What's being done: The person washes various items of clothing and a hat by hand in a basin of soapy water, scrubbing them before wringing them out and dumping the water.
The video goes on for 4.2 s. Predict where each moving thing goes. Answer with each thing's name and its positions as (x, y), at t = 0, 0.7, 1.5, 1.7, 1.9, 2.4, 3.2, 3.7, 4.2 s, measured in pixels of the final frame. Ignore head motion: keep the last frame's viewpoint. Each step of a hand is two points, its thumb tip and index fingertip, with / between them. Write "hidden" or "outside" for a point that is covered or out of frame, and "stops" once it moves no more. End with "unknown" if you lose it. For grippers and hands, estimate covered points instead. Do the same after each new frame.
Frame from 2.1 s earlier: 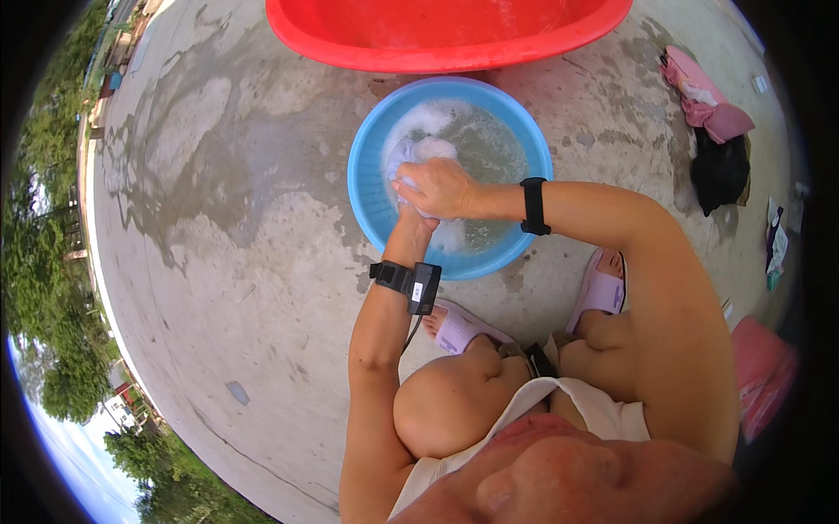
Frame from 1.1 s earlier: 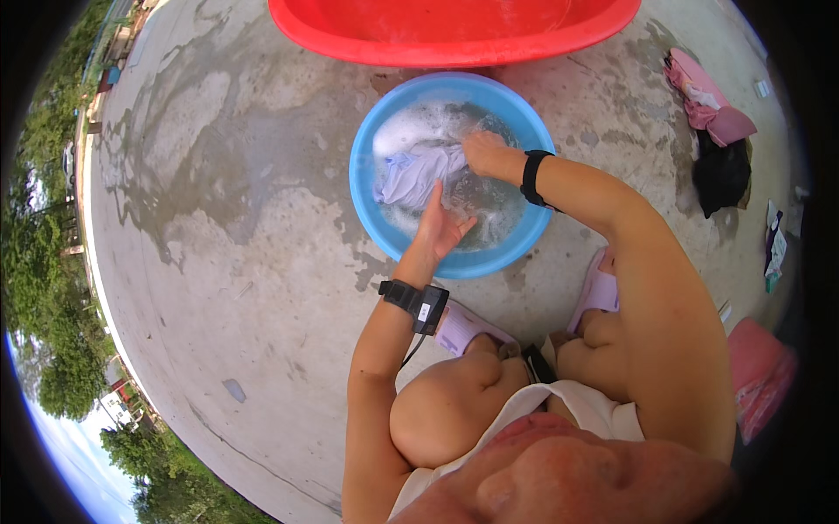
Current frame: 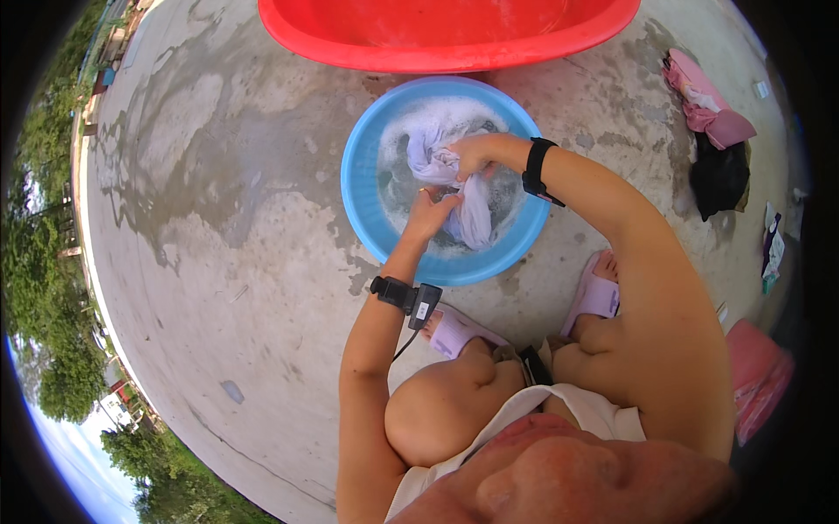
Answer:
pale lavender garment: (451, 177) (473, 192) (425, 170) (422, 159) (450, 177) (481, 199) (476, 185) (477, 196) (433, 163)
left hand: (462, 191)/(444, 179) (419, 179)/(423, 143) (404, 149)/(440, 151) (400, 151)/(427, 139) (423, 159)/(434, 151) (450, 180)/(458, 184) (431, 169)/(409, 148) (436, 180)/(429, 201) (399, 160)/(431, 150)
right hand: (468, 177)/(456, 153) (478, 162)/(465, 141) (417, 192)/(427, 172) (392, 200)/(406, 194) (435, 155)/(447, 155) (462, 166)/(462, 142) (444, 140)/(446, 130) (467, 164)/(470, 147) (397, 191)/(405, 188)

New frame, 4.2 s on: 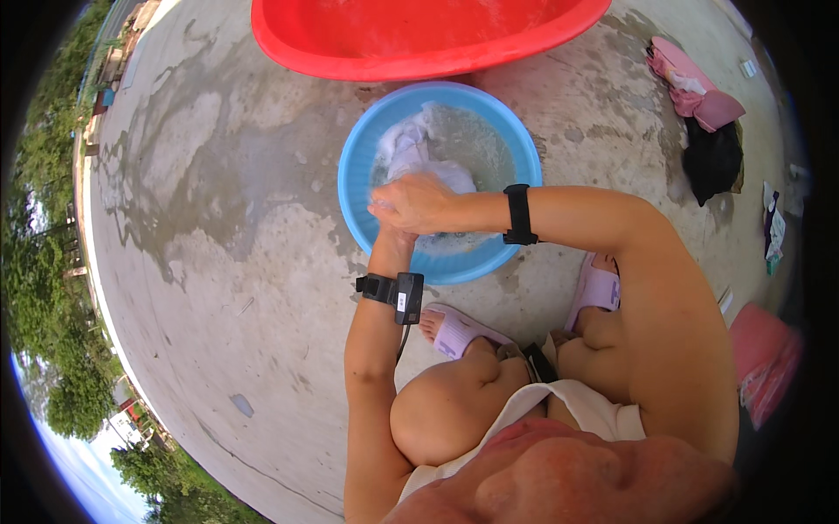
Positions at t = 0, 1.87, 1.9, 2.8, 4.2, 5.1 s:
pale lavender garment: (426, 168) (454, 190) (456, 189) (444, 165) (370, 145) (305, 118)
left hand: (393, 167)/(423, 156) (385, 176)/(402, 174) (389, 172)/(408, 171) (391, 172)/(401, 172) (282, 104)/(316, 103) (157, 186)/(162, 186)
right hand: (392, 197)/(400, 193) (444, 170)/(443, 166) (451, 165)/(453, 160) (433, 138)/(444, 140) (410, 203)/(386, 130) outside

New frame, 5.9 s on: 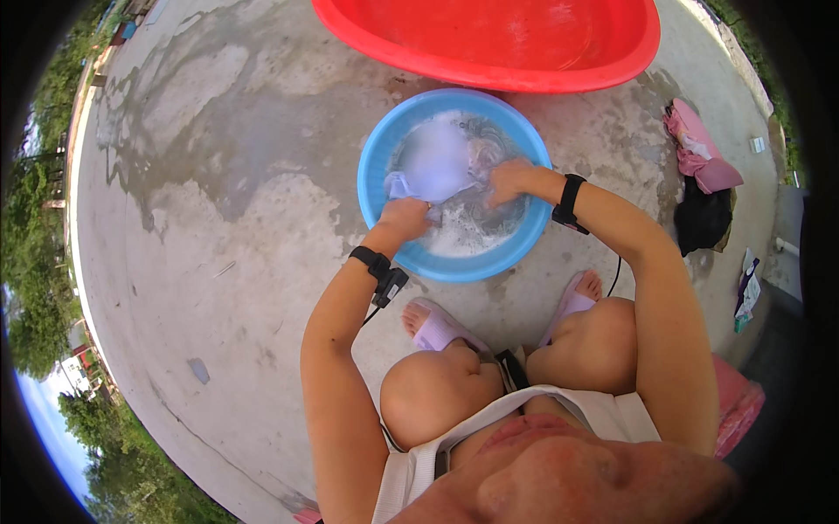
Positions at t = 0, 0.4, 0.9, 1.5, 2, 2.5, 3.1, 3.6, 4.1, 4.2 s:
pale lavender garment: (438, 165) (427, 140) (421, 69) (439, 175) (453, 163) (397, 78) (454, 164) (446, 167) (433, 140) (459, 173)
left hand: (430, 225)/(422, 214) (280, 128)/(268, 152) (65, 92)/(94, 107) (440, 228)/(438, 210) (388, 173)/(380, 173) (155, 58)/(150, 48) (438, 231)/(434, 211) (384, 143)/(377, 143) (389, 83)/(398, 97) (448, 145)/(447, 138)
right hand: (503, 205)/(501, 184) (550, 79)/(575, 74) outside (491, 197)/(484, 190) (506, 143)/(513, 127) unknown

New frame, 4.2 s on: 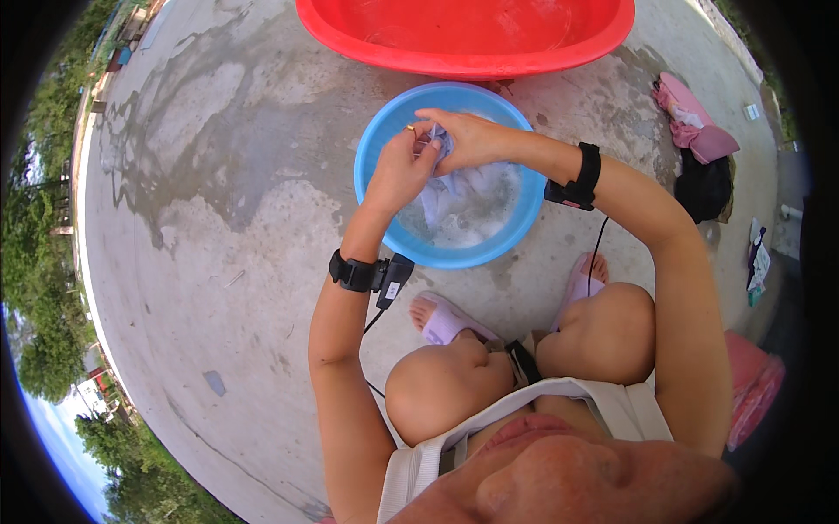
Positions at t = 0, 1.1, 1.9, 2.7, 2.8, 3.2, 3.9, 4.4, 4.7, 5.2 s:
pale lavender garment: (443, 164) (424, 145) (418, 138) (441, 170) (443, 171) (447, 163) (419, 165) (435, 160) (467, 159) (435, 150)
left hand: (429, 138)/(428, 133) (378, 117)/(382, 111) (434, 132)/(405, 77) (420, 165)/(461, 160) (420, 164)/(461, 155) (427, 153)/(450, 140) (414, 151)/(402, 142) (439, 165)/(422, 147) (466, 167)/(456, 141) (455, 154)/(456, 140)
right hand: (437, 158)/(408, 116) (505, 114)/(488, 102) (424, 191)/(408, 144) (440, 175)/(442, 155) (437, 179)/(436, 157) (452, 178)/(441, 158) (460, 186)/(448, 131) (458, 209)/(454, 202) (469, 217)/(465, 211) (453, 194)/(455, 169)

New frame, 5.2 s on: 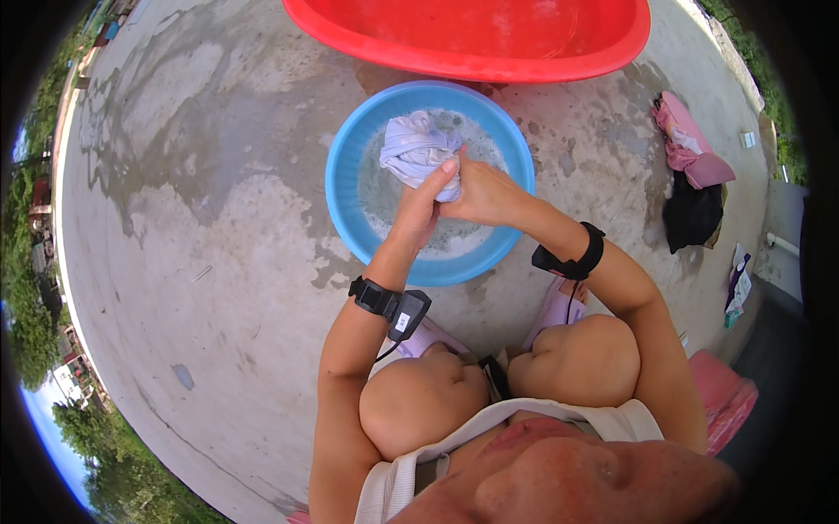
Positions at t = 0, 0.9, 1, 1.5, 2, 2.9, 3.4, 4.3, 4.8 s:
pale lavender garment: (422, 152) (411, 218) (413, 215) (576, 149) (668, 173) stops
blue plastic basin: (430, 183) (430, 183) (430, 183) (430, 183) (430, 183) (426, 184) (398, 192) (300, 185) (328, 191)
left hand: (446, 163)/(447, 144) (441, 202)/(440, 202) (440, 202)/(430, 193) (443, 167)/(459, 172) (342, 206)/(327, 186) (362, 216)/(348, 215) (355, 246)/(355, 241) (252, 225)/(253, 222) (277, 232)/(284, 237)
right hand: (439, 206)/(443, 176) (405, 194)/(398, 184) (404, 199)/(397, 183) (586, 183)/(583, 108) (623, 158)/(619, 136) (524, 178)/(523, 141) (482, 144)/(470, 116) (381, 147)/(384, 132) (410, 136)/(414, 120)

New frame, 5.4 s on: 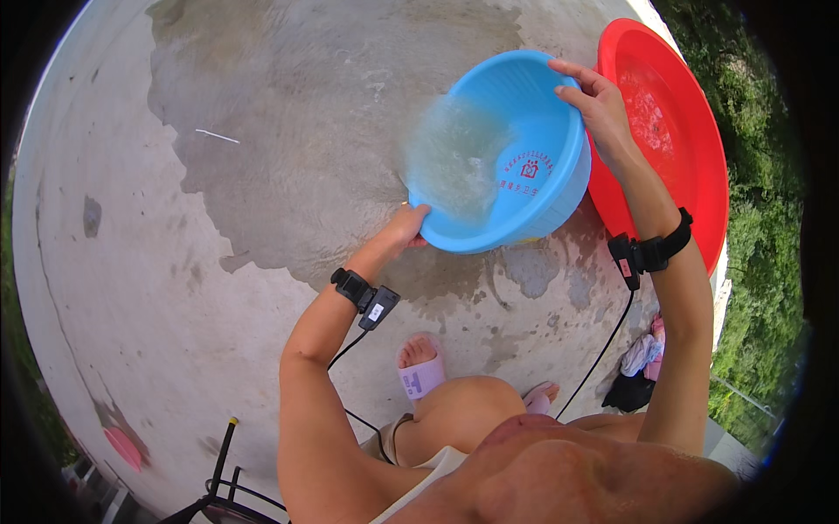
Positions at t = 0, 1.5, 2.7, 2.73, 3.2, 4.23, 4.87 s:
blue plastic basin: (499, 153) (623, 136) (749, 181) (747, 188) (706, 202) (661, 151) (639, 155)
left hand: (430, 206)/(438, 220) (542, 178)/(543, 158) (727, 127)/(698, 82) (722, 134)/(693, 85) (636, 138)/(616, 117) (641, 131)/(619, 114) (612, 117)/(594, 106)
right hand: (561, 91)/(549, 66) (707, 291)/(712, 301) (758, 257)/(768, 231) (756, 256)/(766, 232) (715, 250)/(732, 240) (677, 197)/(693, 188) (660, 200)/(656, 200)

